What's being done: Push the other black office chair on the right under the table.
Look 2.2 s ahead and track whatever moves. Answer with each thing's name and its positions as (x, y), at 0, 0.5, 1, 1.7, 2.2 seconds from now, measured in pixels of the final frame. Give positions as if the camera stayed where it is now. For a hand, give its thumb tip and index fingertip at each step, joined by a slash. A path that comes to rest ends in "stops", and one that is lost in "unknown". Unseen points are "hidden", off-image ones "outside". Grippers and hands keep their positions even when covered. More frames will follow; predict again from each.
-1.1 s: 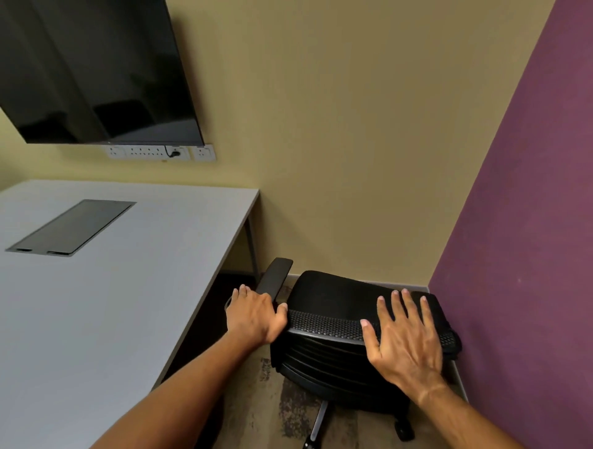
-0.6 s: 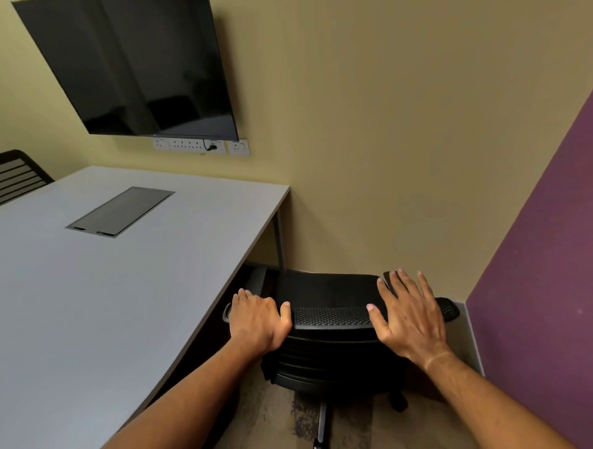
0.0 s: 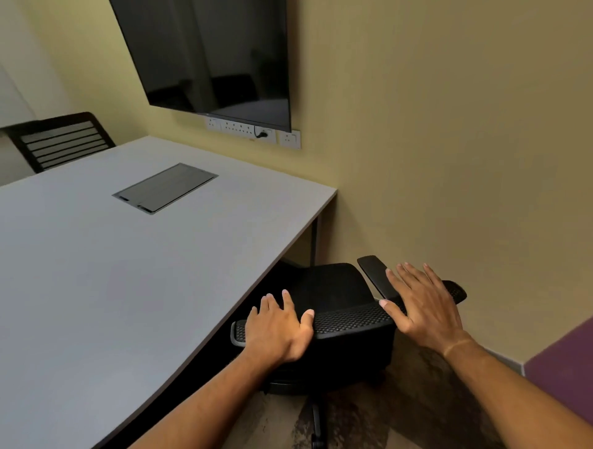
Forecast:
black mesh-back office chair: (334, 333) (320, 297) (337, 261) (325, 233) (321, 227)
left hand: (307, 308)/(282, 288) (293, 275)/(266, 265) (310, 250)/(277, 248) (303, 222)/(273, 223) (298, 218)/(267, 218)
right hand: (383, 299)/(392, 275) (348, 259)/(349, 237) (349, 225)/(341, 209) (329, 200)/(320, 187) (324, 197)/(313, 185)

